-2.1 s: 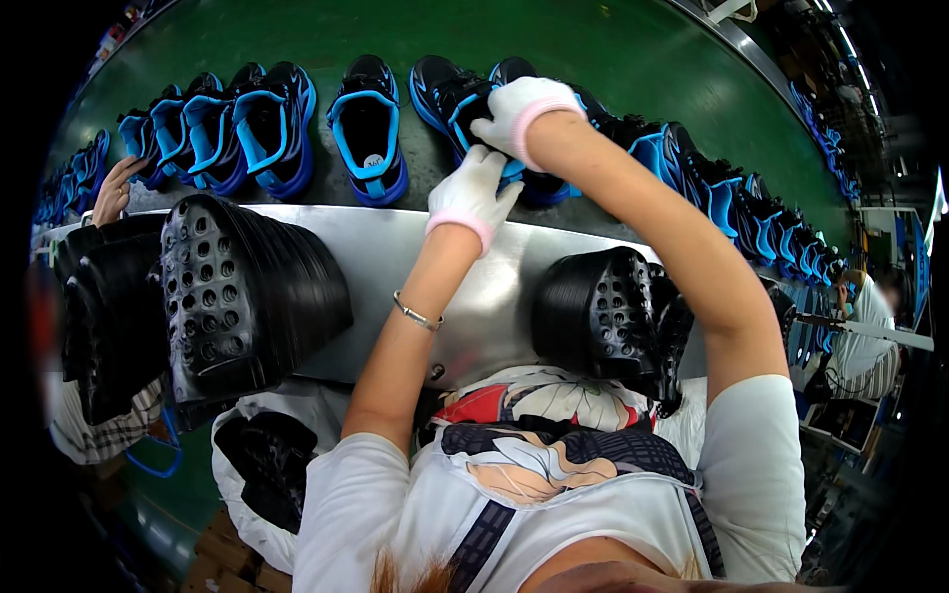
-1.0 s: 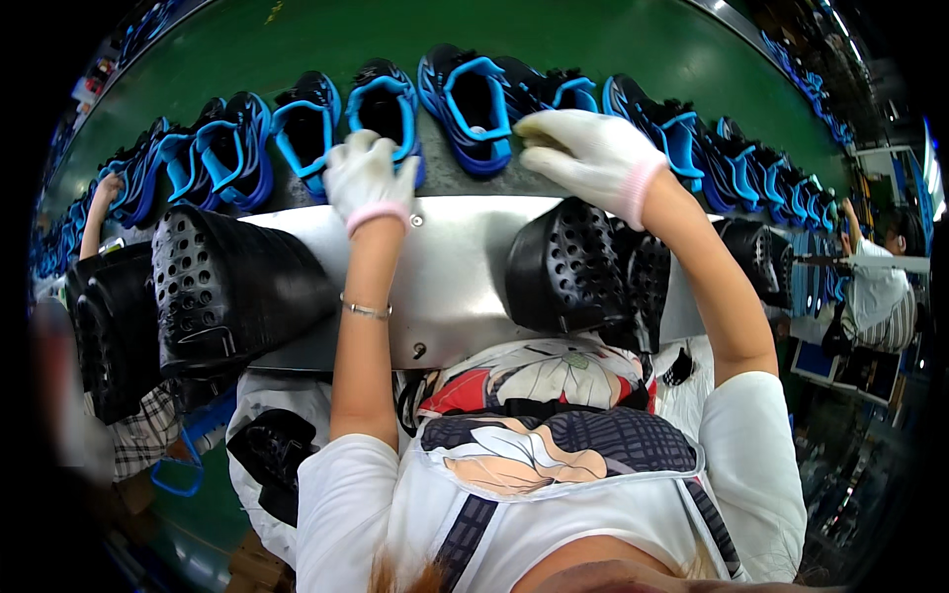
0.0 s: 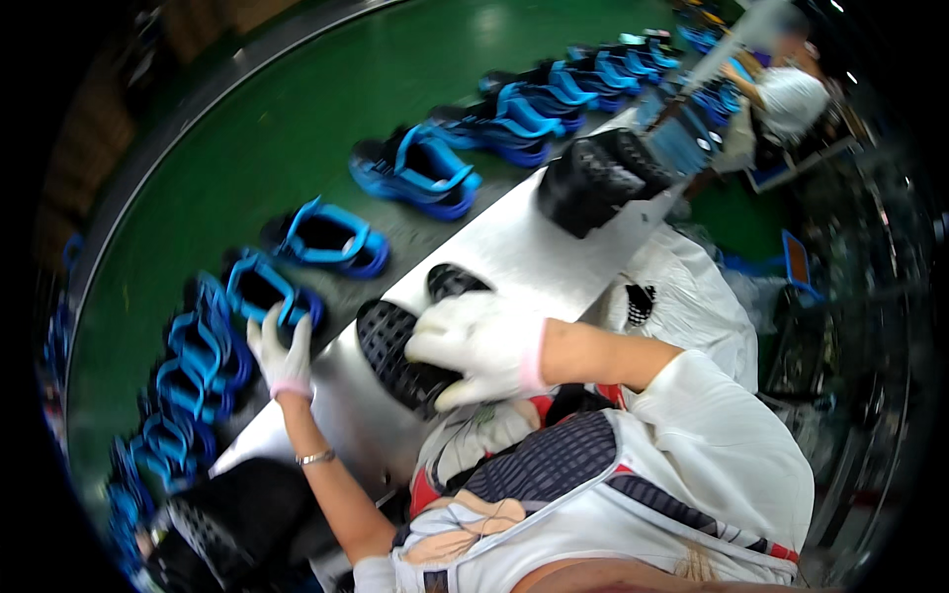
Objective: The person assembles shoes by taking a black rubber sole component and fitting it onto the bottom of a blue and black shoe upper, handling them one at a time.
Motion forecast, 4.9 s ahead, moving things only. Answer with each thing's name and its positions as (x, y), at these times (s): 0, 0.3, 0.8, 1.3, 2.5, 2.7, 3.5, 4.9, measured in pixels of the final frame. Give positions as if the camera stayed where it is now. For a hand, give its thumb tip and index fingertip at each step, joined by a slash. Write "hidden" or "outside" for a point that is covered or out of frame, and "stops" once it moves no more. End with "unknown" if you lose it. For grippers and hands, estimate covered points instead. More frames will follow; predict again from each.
blue and black sneaker: (273, 292) (308, 257) (323, 252) (323, 252) (299, 241) (289, 247) (289, 248) (262, 297)
black perforated shoe insert: (400, 353) (400, 358) (376, 352) (292, 359) (315, 259) hidden hidden hidden
black perforated shoe insert: (460, 289) (460, 289) (460, 289) (460, 289) (460, 289) (460, 289) hidden (484, 309)
left hand: (304, 323)/(279, 307) (337, 299)/(322, 290) (250, 311)/(286, 271) (254, 355)/(260, 294) (340, 288)/(324, 278) (343, 283)/(331, 273) (352, 294)/(329, 284) (299, 320)/(281, 302)
right hand: (446, 399)/(428, 355) (446, 402)/(423, 358) (441, 398)/(416, 341) (357, 397)/(347, 330) (332, 266)/(360, 236) (310, 261)/(309, 247) (306, 284)/(300, 278) (529, 368)/(508, 328)

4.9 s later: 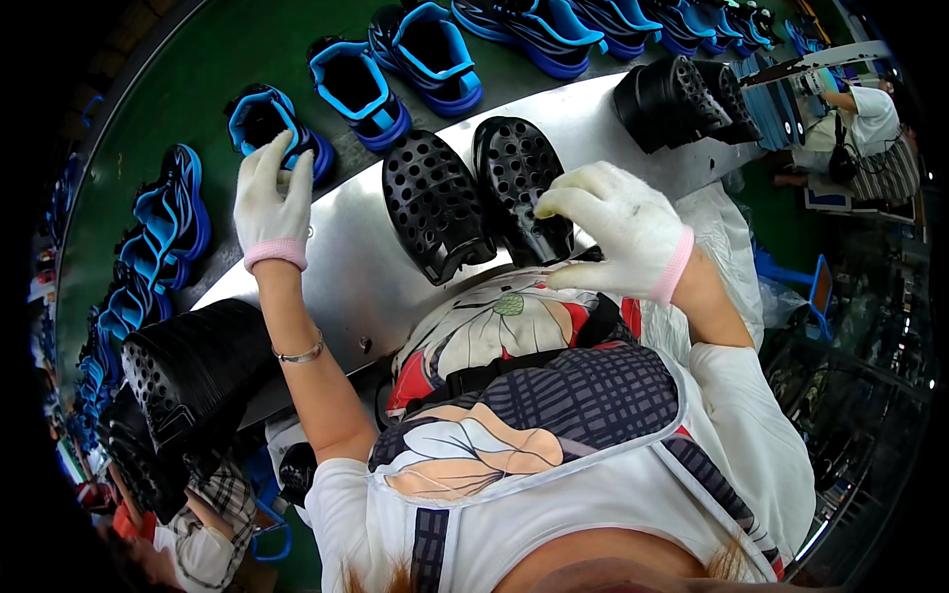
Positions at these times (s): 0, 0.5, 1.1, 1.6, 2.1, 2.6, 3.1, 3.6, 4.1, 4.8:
blue and black sneaker: (274, 130) (246, 140) stops
blue and black sneaker: (359, 92) (359, 92) (359, 92) (359, 92) (359, 92) (325, 81) (323, 91) (319, 90) (291, 111) (288, 128)
black perforated shoe insert: (523, 185) (529, 171) (287, 188) (309, 138) (367, 116) (351, 81) hidden hidden hidden hidden
black perforated shoe insert: (436, 202) (436, 202) (436, 202) (436, 202) (436, 202) (436, 202) (436, 202) (436, 202) (483, 176) (498, 156)
left hand: (307, 154)/(292, 133) (336, 163)/(329, 143) (193, 246)/(322, 102) (279, 149)/(301, 104) (353, 133)/(348, 112) (385, 110)/(374, 95) (392, 132)/(376, 128) (375, 127)/(354, 120) (321, 133)/(299, 113) (366, 113)/(377, 98)
right hand: (559, 265)/(550, 210) (546, 260)/(540, 209) (390, 302)/(351, 241) (389, 185)/(415, 129) (400, 128)/(441, 108) (357, 60)/(401, 44) (337, 100)/(347, 94) (332, 102)/(339, 74) (551, 231)/(537, 181) (582, 218)/(569, 162)

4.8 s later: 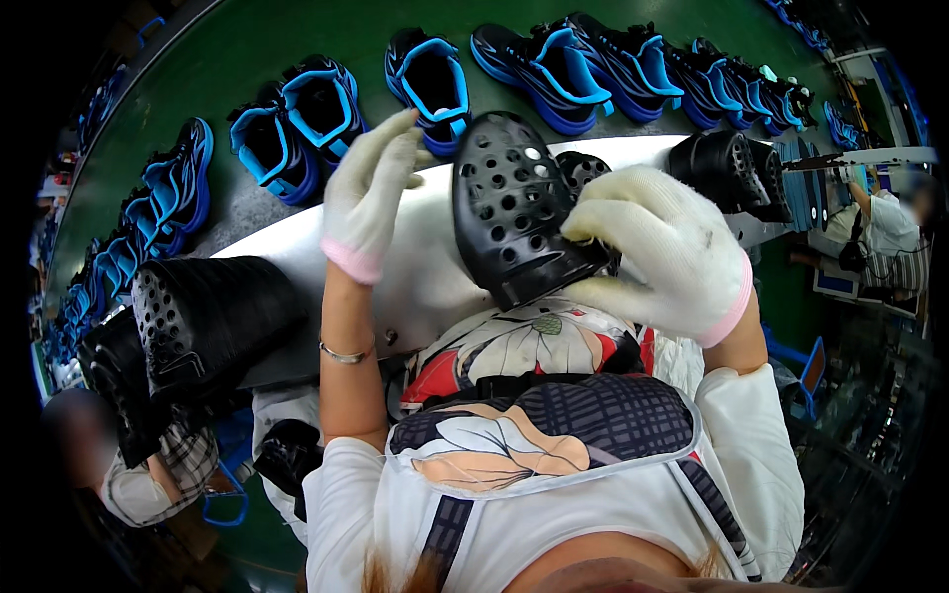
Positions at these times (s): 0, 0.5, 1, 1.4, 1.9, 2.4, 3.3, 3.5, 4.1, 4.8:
blue and black sneaker: (430, 89) (430, 89) (430, 89) (419, 85) (405, 84) (385, 94) (352, 110) (304, 120) (268, 144) (252, 155)
black perforated shoe insert: (515, 208) (428, 165) (458, 104) (438, 93) hidden hidden hidden hidden hidden hidden
black perforated shoe insert: (567, 206) (567, 206) (567, 206) (567, 206) (567, 206) (567, 206) (567, 206) (567, 206) (485, 234) (315, 206)
left hand: (402, 136)/(415, 119) (364, 119)/(393, 103) (450, 134)/(438, 118) (464, 133)/(445, 142) (458, 140)/(438, 132) (443, 151)/(433, 150) (400, 145)/(378, 134) (349, 136)/(326, 125) (319, 170)/(299, 149) (278, 188)/(349, 137)
right hand: (580, 280)/(578, 229) (471, 218)/(485, 150) (479, 111)/(522, 103) (451, 69)/(479, 65) (446, 111)/(450, 106) (400, 104)/(428, 88) (458, 143)/(461, 133) (519, 195)/(518, 186) (497, 321)/(491, 273) (386, 282)/(352, 211)

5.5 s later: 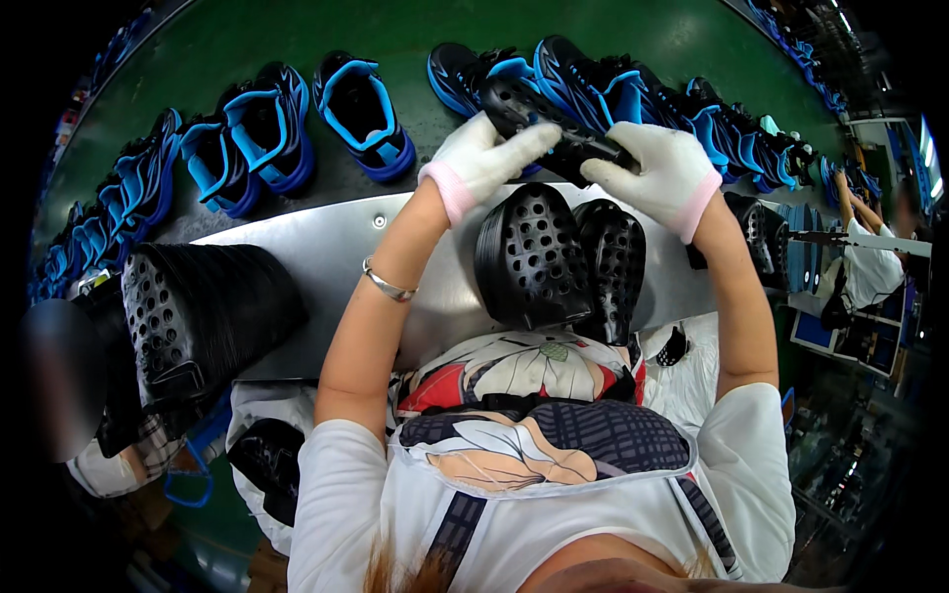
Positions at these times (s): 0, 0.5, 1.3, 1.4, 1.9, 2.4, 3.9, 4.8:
blue and black sneaker: (477, 83) (480, 94) (466, 97) (464, 98) (462, 98) (446, 111) (435, 110) hidden
black perforated shoe insert: (546, 130) (506, 99) hidden hidden hidden hidden hidden hidden
black perforated shoe insert: (540, 252) (540, 252) (540, 252) (540, 252) (540, 252) (540, 252) (577, 250) (512, 149)
left hand: (555, 133)/(546, 138) (526, 158)/(524, 140) (522, 170)/(504, 168) (522, 169)/(504, 167) (494, 162)/(476, 156) (444, 115)/(413, 119) (433, 114)/(412, 87) (527, 84)/(570, 86)
right hand: (587, 168)/(619, 167) (524, 105)/(556, 99) (488, 114)/(508, 114) (483, 117)/(502, 118) (480, 106)/(499, 106) (449, 114)/(481, 101) (601, 314)/(605, 268) (585, 244)/(597, 192)

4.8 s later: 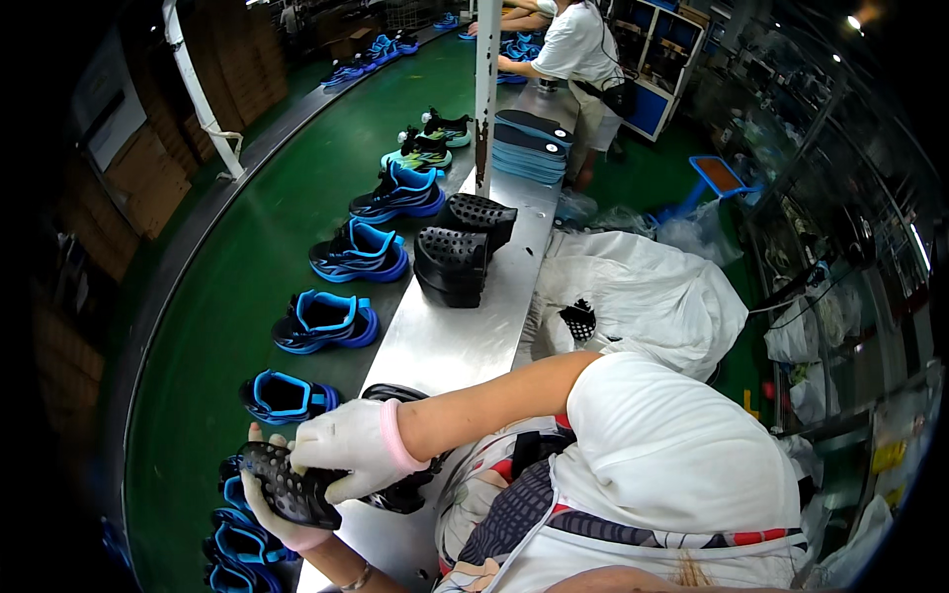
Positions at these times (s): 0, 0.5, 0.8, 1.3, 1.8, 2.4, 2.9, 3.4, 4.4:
blue and black sneaker: (289, 397) (289, 397) (289, 397) (262, 418) (264, 415) (268, 425) (267, 415) (265, 428) (255, 443)
black perforated shoe insert: (288, 483) (274, 471) (293, 424) (294, 396) hidden hidden hidden hidden hidden
left hand: (242, 473)/(256, 428) (235, 467)/(238, 444) (259, 437)/(264, 418) (312, 433)/(298, 423) (323, 424)/(311, 416) (317, 435)/(305, 429) (319, 422)/(306, 417) (299, 420)/(286, 427) (290, 435)/(292, 443)
right hand: (340, 494)/(314, 465) (309, 473)/(311, 438) (318, 435)/(342, 401) (286, 386)/(304, 351) (298, 421)/(293, 415) (275, 433)/(265, 429) (281, 428)/(274, 421) (416, 360)/(425, 355) (447, 400)/(446, 399)

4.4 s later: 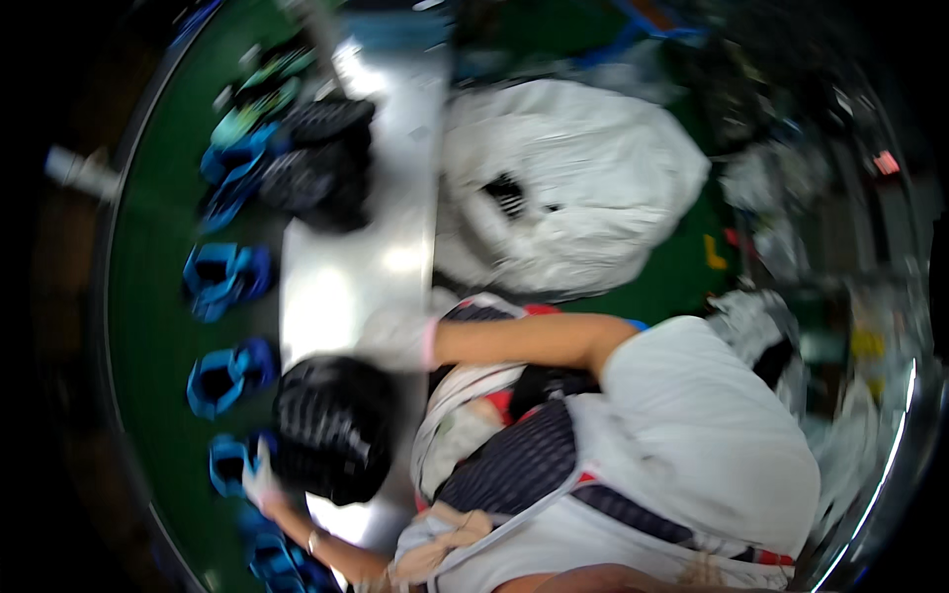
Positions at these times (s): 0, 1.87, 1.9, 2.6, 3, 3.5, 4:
blue and black sneaker: (240, 464) (246, 500) stops
blue and black sneaker: (230, 377) (230, 408) (231, 406) (215, 443) (215, 443) (215, 443) (232, 425)
black perforated shoe insert: (329, 408) (328, 407) (329, 406) (270, 458) (237, 464) (242, 420) (239, 417)
left hand: (261, 442)/(268, 443) (264, 389)/(256, 387) (265, 386)/(262, 388) (201, 486)/(209, 422) (225, 490)/(214, 460) (240, 447)/(250, 425) (278, 409)/(274, 404)
right hand: (379, 354)/(379, 350) (383, 429)/(335, 408) (383, 430)/(335, 409) (330, 493)/(252, 489) (269, 486)/(233, 451) (241, 453)/(249, 406) (228, 438)/(236, 405)

